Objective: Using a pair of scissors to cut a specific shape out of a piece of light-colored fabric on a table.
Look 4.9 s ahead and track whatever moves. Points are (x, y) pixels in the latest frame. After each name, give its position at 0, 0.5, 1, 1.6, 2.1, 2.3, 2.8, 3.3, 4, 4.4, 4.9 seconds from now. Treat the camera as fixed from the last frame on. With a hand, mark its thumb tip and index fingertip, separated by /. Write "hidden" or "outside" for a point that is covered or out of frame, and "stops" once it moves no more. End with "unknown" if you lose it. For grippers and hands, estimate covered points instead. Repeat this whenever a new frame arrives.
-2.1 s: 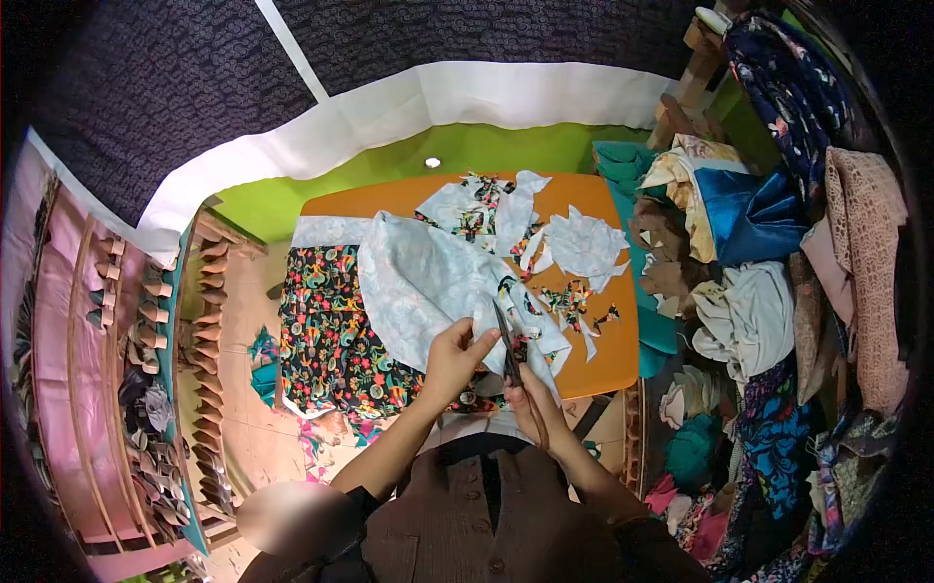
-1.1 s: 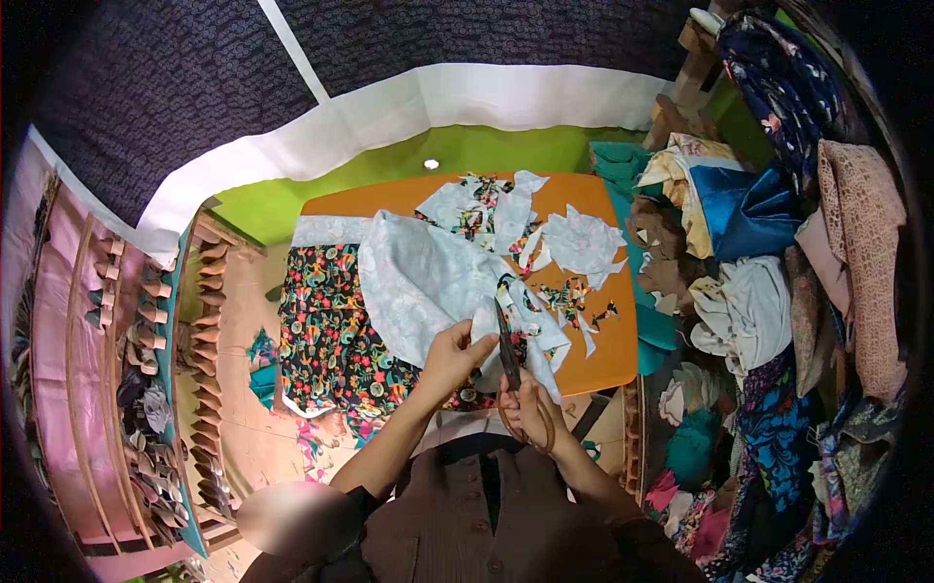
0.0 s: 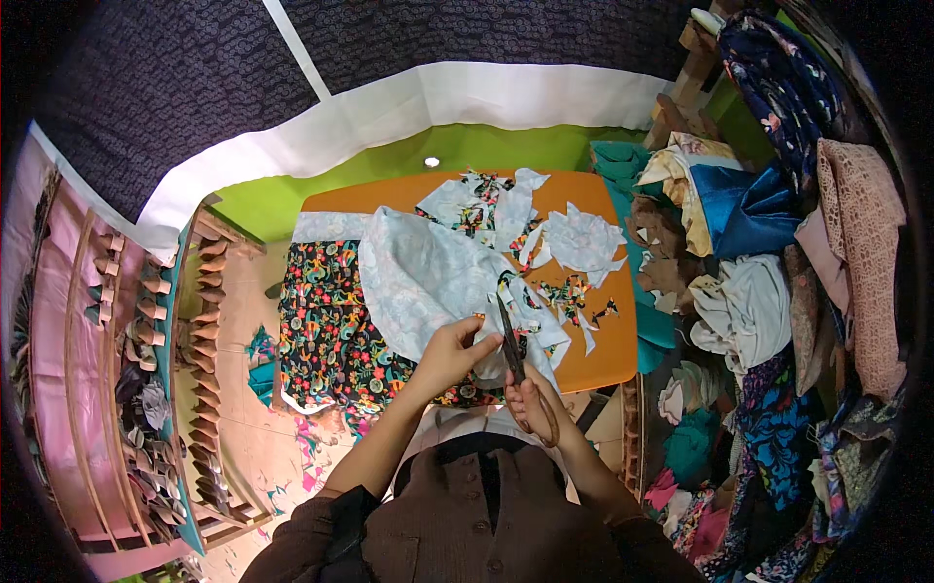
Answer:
large metal scissors: (517, 363) (520, 360) (532, 361) (538, 357) (539, 353) (537, 354) (531, 353) (528, 355) (556, 319) stops
small pale fabric cutout: (493, 329) (496, 324) (506, 322) (514, 323) (512, 323) (507, 324) (506, 325) (502, 332) (491, 327) (497, 319) (549, 309)
left hand: (498, 337)/(479, 346) (502, 326)/(489, 333) (513, 325)/(501, 332) (521, 325)/(510, 330) (519, 328)/(505, 334) (514, 329)/(497, 338) (512, 324)/(496, 337) (510, 333)/(489, 344) (470, 302)/(486, 307) (476, 305)/(489, 308) (523, 297)/(536, 300)
right hand: (525, 381)/(505, 380) (524, 377)/(514, 380) (538, 375)/(527, 379) (560, 364)/(528, 374) (561, 358)/(530, 372) (562, 354)/(530, 368) (540, 359)/(526, 368) (536, 354)/(527, 372) (542, 335)/(564, 322) (548, 343)/(561, 317) (572, 313)/(552, 318)

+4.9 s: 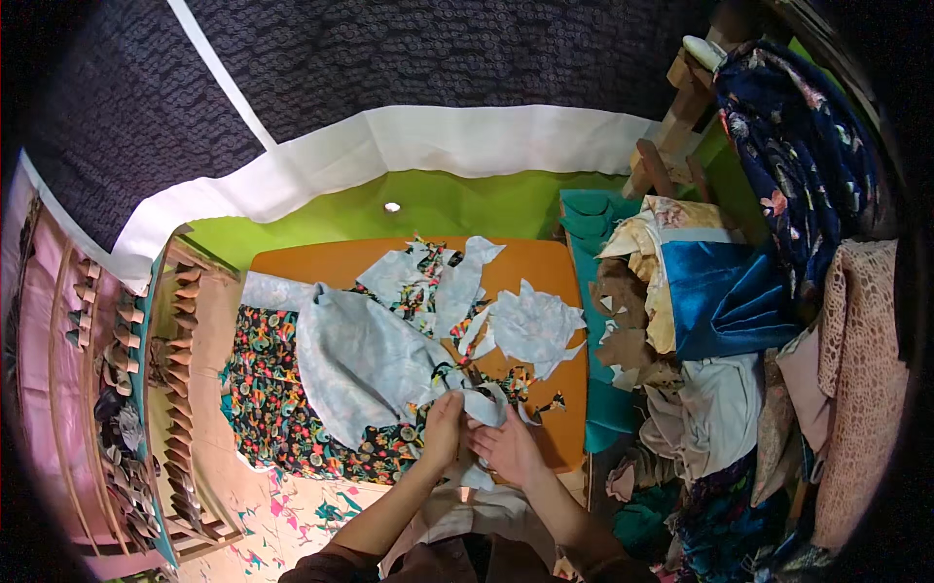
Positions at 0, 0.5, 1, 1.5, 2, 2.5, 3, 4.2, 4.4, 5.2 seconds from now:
large metal scissors: (493, 412) (491, 416) (491, 416) (491, 416) (491, 416) (491, 416) (491, 416) (501, 413) (525, 402) (500, 457)
small pale fabric cutout: (483, 405) (533, 344) (537, 328) stops
pale fabric piece with floral reverse: hidden hidden hidden (448, 441) (432, 430) (418, 441) (427, 437) (431, 379) (435, 373) (426, 385)
left hand: (456, 391)/(472, 393) (504, 340)/(511, 344) (469, 377)/(466, 359) (427, 443)/(423, 410) (399, 415)/(407, 409) (402, 437)/(411, 426) (403, 430)/(422, 424) (431, 393)/(434, 400) (431, 386)/(437, 390) (466, 411)/(457, 394)
right hand: (510, 408)/(490, 410) (561, 329)/(557, 314) (550, 362)/(555, 344) (476, 437)/(476, 427) (468, 434)/(468, 424) (438, 444)/(431, 435) (437, 439)/(441, 421) (499, 423)/(509, 393) (506, 422)/(516, 396) (516, 448)/(478, 425)

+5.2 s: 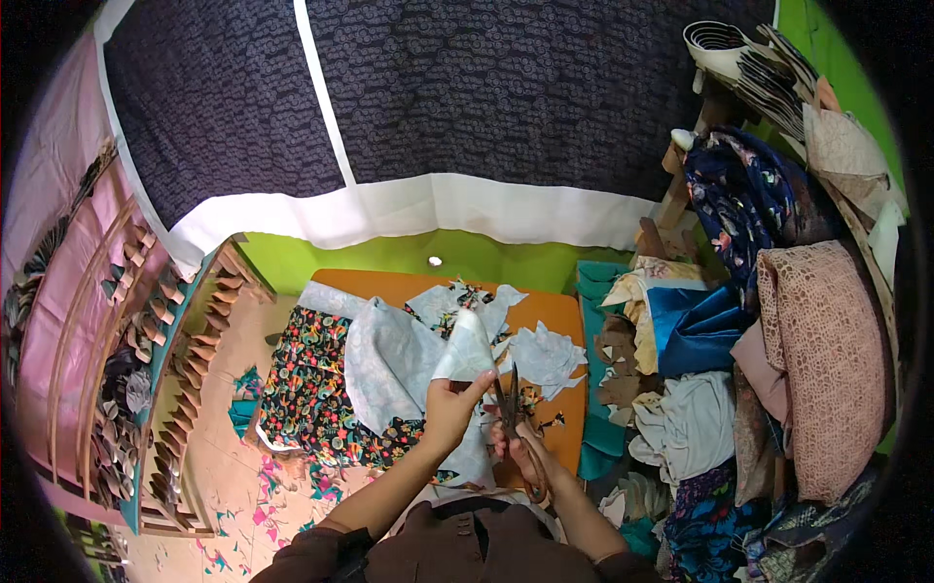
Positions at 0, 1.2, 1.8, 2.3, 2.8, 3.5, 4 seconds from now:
pale fabric piece with floral reverse: (467, 354) (468, 365) (468, 366) (478, 364) (480, 366) (479, 368) (470, 363)
left hand: (493, 374)/(487, 367) (482, 390)/(475, 382) (489, 388)/(481, 375) (495, 397)/(488, 376) (500, 401)/(491, 374) (498, 402)/(489, 375) (494, 395)/(484, 366)
right hand: (525, 422)/(494, 414) (515, 432)/(487, 436) (520, 432)/(487, 428) (523, 431)/(494, 414) (537, 438)/(489, 426) (540, 436)/(491, 429) (520, 432)/(490, 430)

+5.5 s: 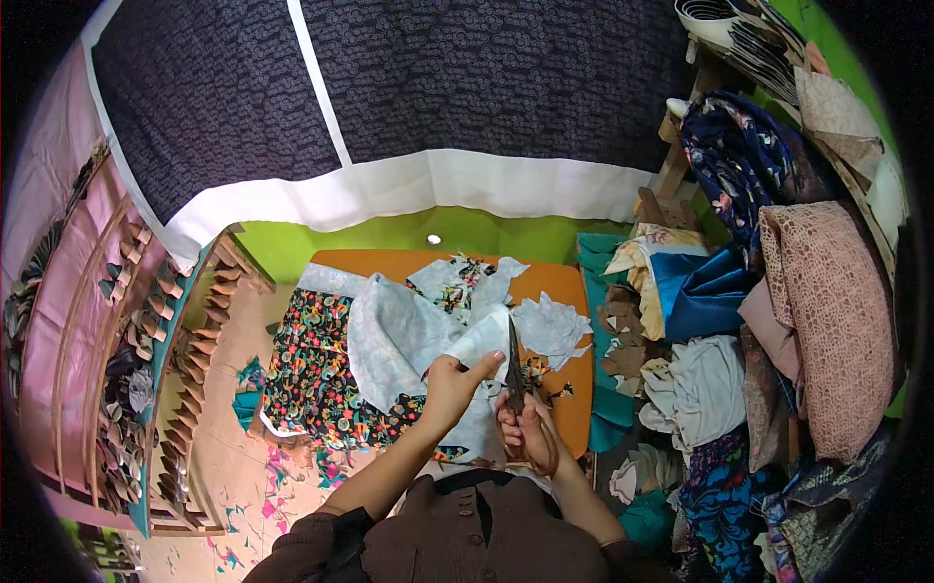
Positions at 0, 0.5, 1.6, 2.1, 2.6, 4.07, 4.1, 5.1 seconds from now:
pale fabric piece with floral reverse: (482, 343) (469, 343) (468, 332) (468, 321) (465, 322) (495, 338) (497, 339) (492, 345)
left hand: (498, 356)/(489, 363) (481, 347)/(476, 357) (476, 335)/(474, 351) (472, 319)/(470, 331) (469, 320)/(464, 345) (508, 349)/(496, 367) (510, 351)/(497, 368) (506, 366)/(500, 376)
right hand: (526, 402)/(499, 406) (499, 411)/(490, 419) (539, 379)/(518, 395) (540, 394)/(499, 413) (523, 397)/(500, 423) (539, 402)/(517, 427) (539, 401)/(516, 426) (542, 412)/(505, 430)

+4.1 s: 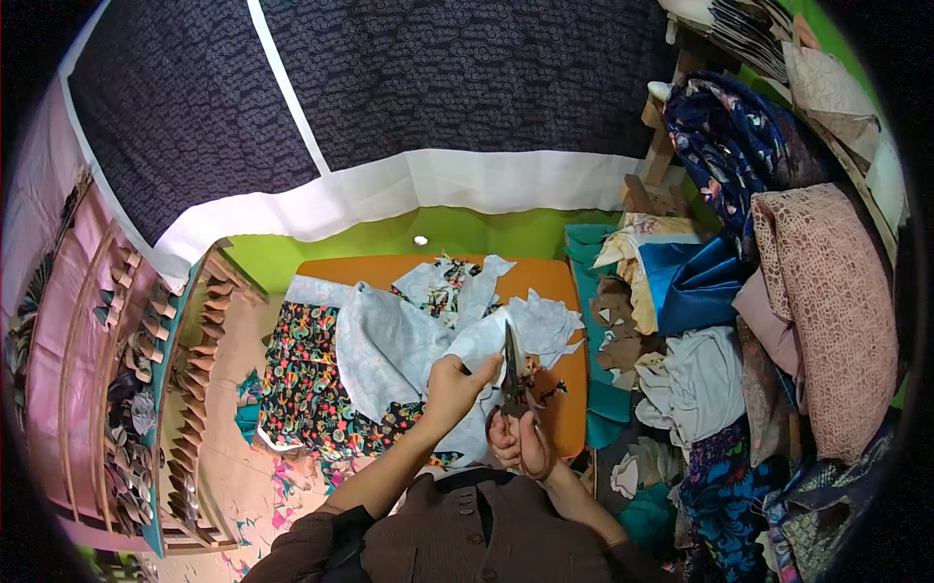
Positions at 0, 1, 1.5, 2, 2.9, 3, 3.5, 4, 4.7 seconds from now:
large metal scissors: (515, 396) (508, 408) (506, 409) (500, 409) (505, 407) stops
pale fabric piece with floral reverse: (482, 345) (476, 353) (468, 356) (461, 356) (470, 353) (471, 353) (475, 351) (475, 350) (470, 355)
left hand: (495, 358)/(484, 375) (491, 374)/(487, 383) (484, 380)/(478, 389) (479, 378)/(480, 378) (488, 375)/(485, 380) (489, 374)/(485, 380) (489, 378)/(482, 374) (486, 365)/(483, 359) (484, 374)/(482, 372)
right hand: (527, 407)/(507, 432) (530, 419)/(495, 438) (524, 423)/(501, 444) (511, 433)/(499, 449) (518, 426)/(496, 442) (518, 430)/(497, 445) (527, 427)/(505, 441) (521, 437)/(504, 446) (527, 428)/(504, 446)

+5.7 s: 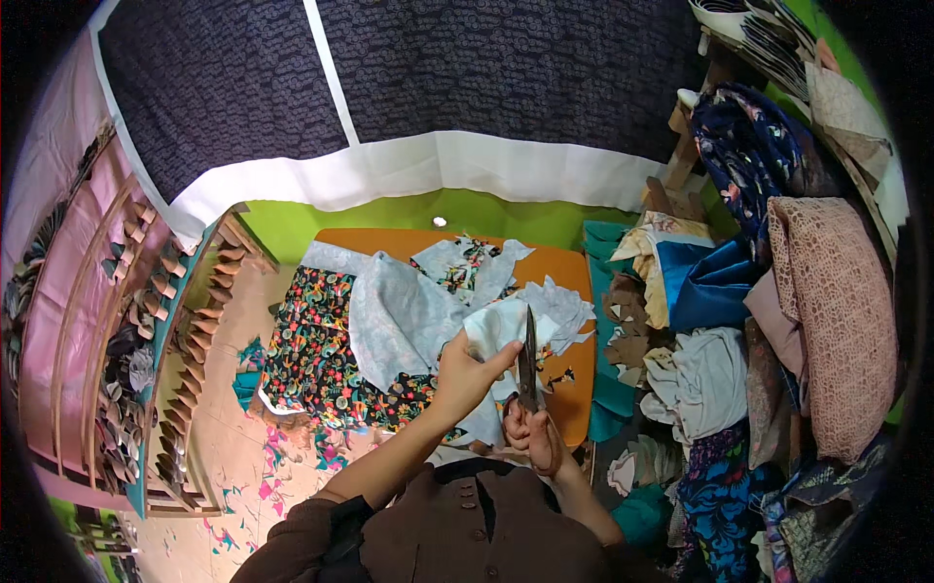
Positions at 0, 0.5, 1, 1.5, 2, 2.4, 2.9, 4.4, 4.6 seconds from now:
large metal scissors: (528, 385) (530, 382) (534, 385) (537, 382) (535, 381) (532, 381) (533, 381) (534, 374) (557, 365)
left hand: (517, 345)/(503, 329) (518, 352)/(506, 331) (518, 353)/(506, 330) (522, 357)/(509, 324) (519, 344)/(510, 337) (519, 343)/(514, 348) (521, 351)/(514, 357) (501, 333)/(505, 345) (502, 345)/(502, 350)
right hand: (541, 410)/(517, 421) (545, 406)/(522, 423) (556, 405)/(523, 422) (562, 405)/(526, 420) (547, 407)/(527, 415) (549, 405)/(521, 418) (550, 401)/(527, 420) (547, 386)/(519, 403) (545, 366)/(531, 381)

